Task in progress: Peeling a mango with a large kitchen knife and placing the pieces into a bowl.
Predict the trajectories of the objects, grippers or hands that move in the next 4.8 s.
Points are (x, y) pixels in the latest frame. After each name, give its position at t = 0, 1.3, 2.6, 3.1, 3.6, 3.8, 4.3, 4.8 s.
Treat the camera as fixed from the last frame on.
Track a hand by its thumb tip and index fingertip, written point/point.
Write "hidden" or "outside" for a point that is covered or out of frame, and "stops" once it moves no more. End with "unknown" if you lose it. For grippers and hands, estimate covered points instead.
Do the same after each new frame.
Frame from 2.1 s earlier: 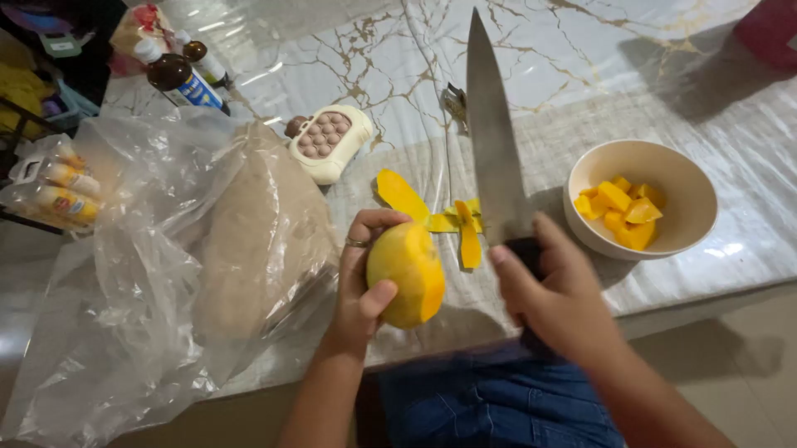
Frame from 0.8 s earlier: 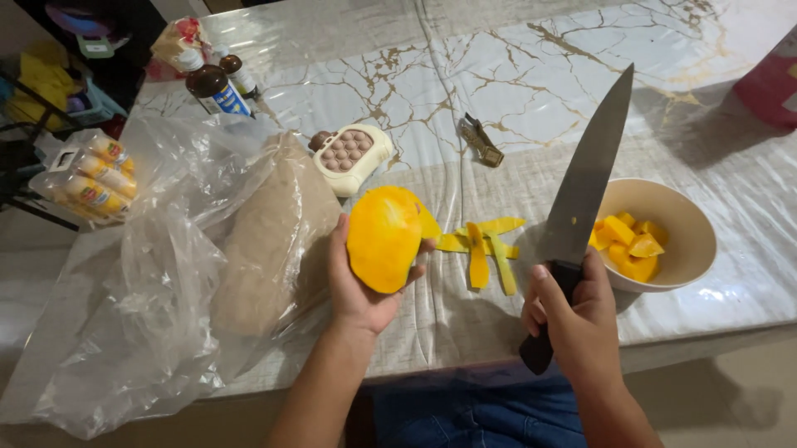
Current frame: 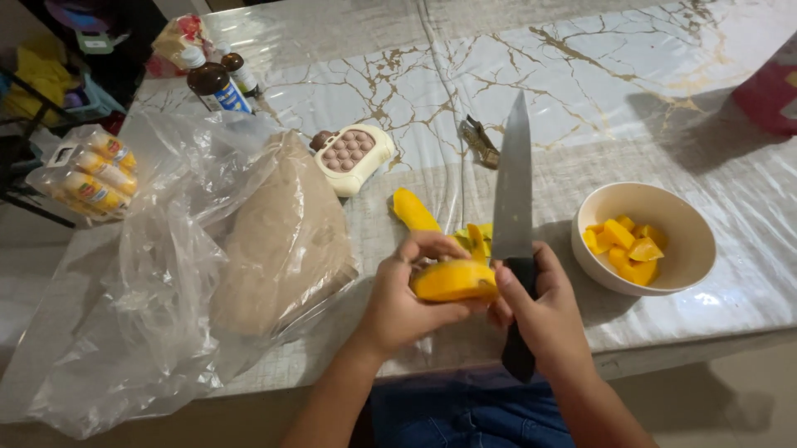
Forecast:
large kitchen knife with black handle: (513, 230) (512, 216) (409, 319) (412, 309) stops
partly peeled mango: (455, 281) (456, 276) (406, 255) stops
left hand: (472, 308)/(453, 251) (425, 255)/(459, 230) (381, 228)/(404, 217) (372, 225)/(402, 229) (368, 222)/(390, 226) (371, 229)/(387, 221) stops
right hand: (500, 269)/(505, 253) (491, 246)/(494, 228) (457, 357)/(423, 316) (459, 344)/(435, 306) stops

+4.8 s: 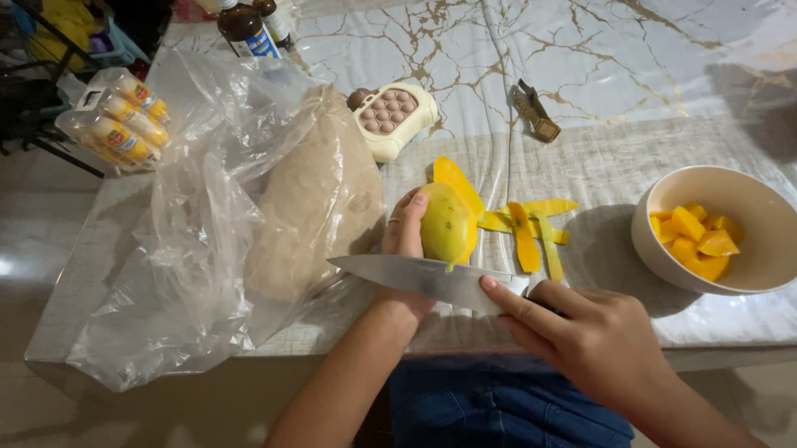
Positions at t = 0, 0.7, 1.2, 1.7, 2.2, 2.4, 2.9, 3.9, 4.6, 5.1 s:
large kitchen knife with black handle: (456, 285) (468, 277) (476, 278) (477, 272) (495, 270) (491, 279) (494, 289) (498, 277) (484, 290) (493, 289)
partly peeled mango: (447, 225) (457, 227) (457, 227) (465, 237) (465, 246) (468, 249) (473, 253) (480, 260) (477, 253) (481, 245)
left hand: (414, 198)/(429, 189) (426, 203)/(440, 188) (426, 205)/(444, 185) (442, 208)/(455, 192) (444, 211)/(459, 197) (453, 216)/(464, 198) (458, 221)/(471, 203) (469, 228)/(483, 208) (450, 206)/(488, 214) (454, 209)/(478, 225)
right hand: (506, 324)/(480, 281) (522, 317)/(495, 273) (535, 317)/(513, 278) (530, 309)/(509, 271) (548, 308)/(525, 264) (550, 318)/(520, 272) (559, 329)/(526, 278) (555, 315)/(534, 273) (530, 327)/(510, 285) (547, 328)/(530, 289)

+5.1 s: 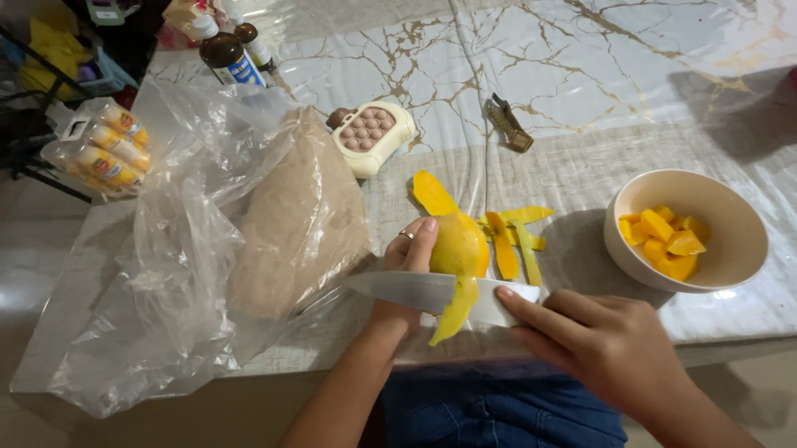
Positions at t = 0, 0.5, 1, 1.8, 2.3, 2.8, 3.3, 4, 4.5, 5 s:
large kitchen knife with black handle: (467, 297) (458, 294) (481, 281) (483, 283) (493, 269) (492, 253) (482, 235) (548, 243) (570, 229) (542, 274)
partly peeled mango: (457, 255) (474, 262) (490, 264) (486, 266) (481, 262) (480, 261) (479, 262) (465, 263) (420, 222) (448, 221)
long mango peel strip: hidden hidden hidden (495, 304) (504, 299) (511, 287) (486, 256) (555, 247) stops
left hand: (428, 222)/(454, 236) (444, 229)/(468, 240) (473, 291)/(478, 230) (506, 322)/(486, 224) (497, 311)/(480, 221) (496, 309)/(481, 221) (498, 311)/(480, 219) (474, 264)/(461, 223) (385, 205)/(423, 185) (401, 184)/(437, 164)
right hand: (519, 332)/(500, 296) (510, 333)/(491, 291) (537, 320)/(522, 278) (536, 317)/(521, 277) (546, 302)/(533, 268) (539, 289)/(529, 252) (531, 270)/(522, 238) (577, 245)/(543, 215) (601, 256)/(591, 192) (567, 337)/(555, 274)

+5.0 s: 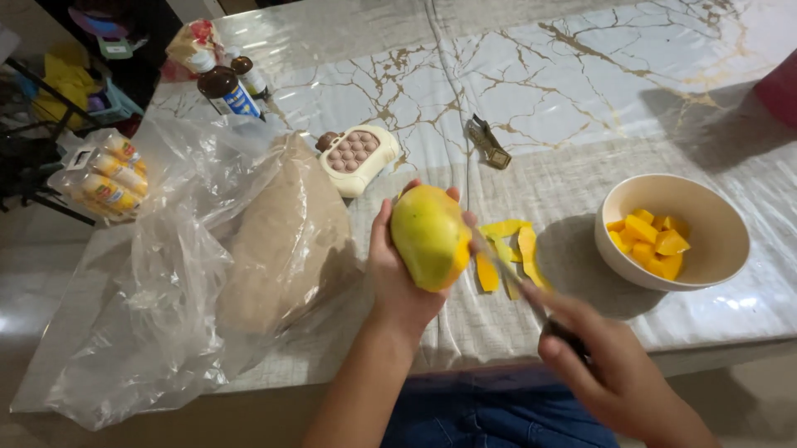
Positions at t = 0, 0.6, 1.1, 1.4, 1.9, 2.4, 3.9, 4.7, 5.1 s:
large kitchen knife with black handle: (521, 286) (462, 316) (460, 318) (456, 318) (443, 309) (458, 319) (453, 312) (449, 305) (461, 298)
partly peeled mango: (431, 238) (426, 244) (430, 250) (434, 253) (445, 258) (439, 256) (444, 252) (450, 255) (450, 256)
left hand: (386, 204)/(420, 184) (381, 212)/(416, 199) (391, 212)/(425, 203) (400, 215)/(432, 209) (417, 221)/(444, 214) (409, 229)/(433, 209) (408, 220)/(442, 206) (420, 230)/(446, 215) (420, 233)/(446, 216)
right hand: (546, 347)/(532, 287) (518, 363)/(484, 315) (520, 362)/(486, 317) (516, 354)/(472, 309) (501, 347)/(458, 303) (515, 359)/(484, 313) (506, 349)/(467, 303) (506, 343)/(475, 298) (521, 332)/(496, 292)

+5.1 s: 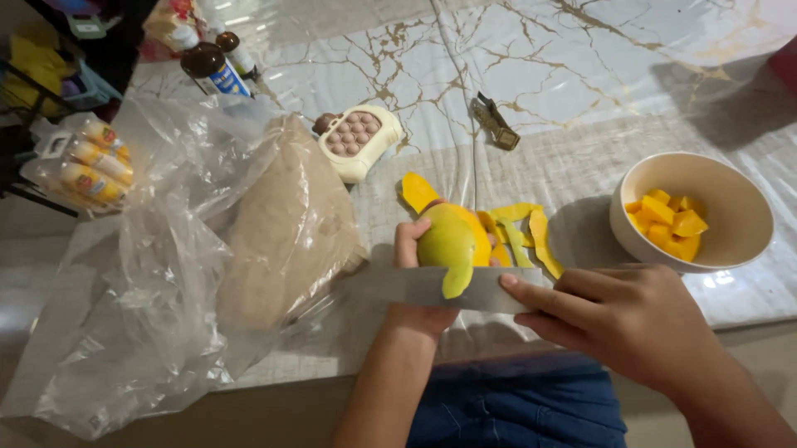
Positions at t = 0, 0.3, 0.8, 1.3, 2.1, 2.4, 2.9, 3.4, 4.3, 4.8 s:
large kitchen knife with black handle: (468, 289) (467, 294) (471, 303) (481, 292) (462, 297) (478, 292) (493, 296) (502, 285) stops
partly peeled mango: (452, 244) (449, 247) (453, 251) (458, 250) (466, 260) (470, 261) (473, 268) (490, 276) (499, 251) (508, 253)
long mango peel strip: hidden hidden hidden hidden (471, 304) (476, 306) (482, 311) (527, 301) (506, 305) (505, 305)
left hand: (421, 220)/(447, 203) (420, 226)/(442, 207) (420, 225)/(445, 207) (424, 227)/(451, 205) (433, 245)/(464, 212) (438, 245)/(471, 211) (442, 255)/(478, 220) (426, 249)/(487, 222) (514, 288)/(480, 206) (498, 269)/(493, 211)
right hand: (532, 323)/(506, 282) (531, 331)/(505, 289) (532, 338)/(513, 298) (536, 328)/(517, 287) (522, 330)/(490, 286) (545, 326)/(521, 285) (559, 333)/(537, 290) (570, 319)/(552, 276) (560, 323)/(538, 278) (563, 318)/(539, 277)

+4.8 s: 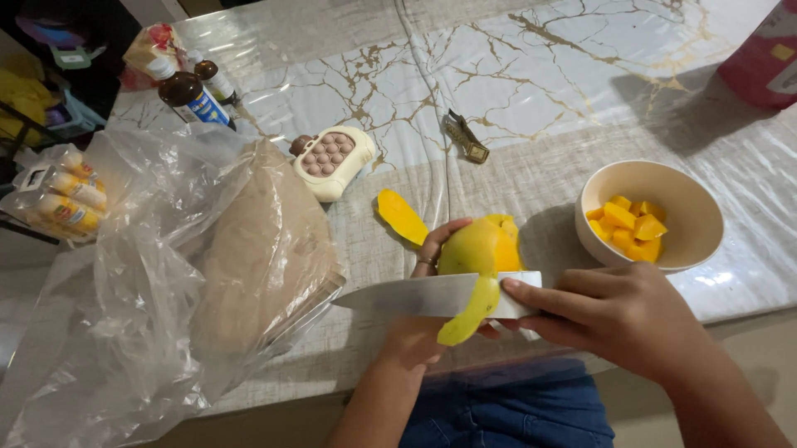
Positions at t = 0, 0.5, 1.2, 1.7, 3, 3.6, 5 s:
large kitchen knife with black handle: (473, 295) (477, 287) (478, 270) (498, 230) (470, 272) (485, 266) (534, 265)
partly peeled mango: (478, 263) (478, 263) (475, 264) (448, 264) (448, 260) (451, 269) (461, 267)
long mango peel strip: (474, 314) (487, 309) (498, 305) (488, 241) (496, 217) stops
left hand: (467, 279)/(464, 222) (495, 300)/(465, 224) (504, 308)/(467, 229) (476, 284)/(431, 223) (473, 282)/(459, 252) (471, 279)/(440, 231) (490, 292)/(454, 243)
right hand: (534, 324)/(506, 285) (539, 315)/(516, 276) (532, 304)/(514, 263) (542, 271)/(536, 237) (525, 312)/(487, 261) (537, 307)/(507, 258) (544, 265)/(522, 230)

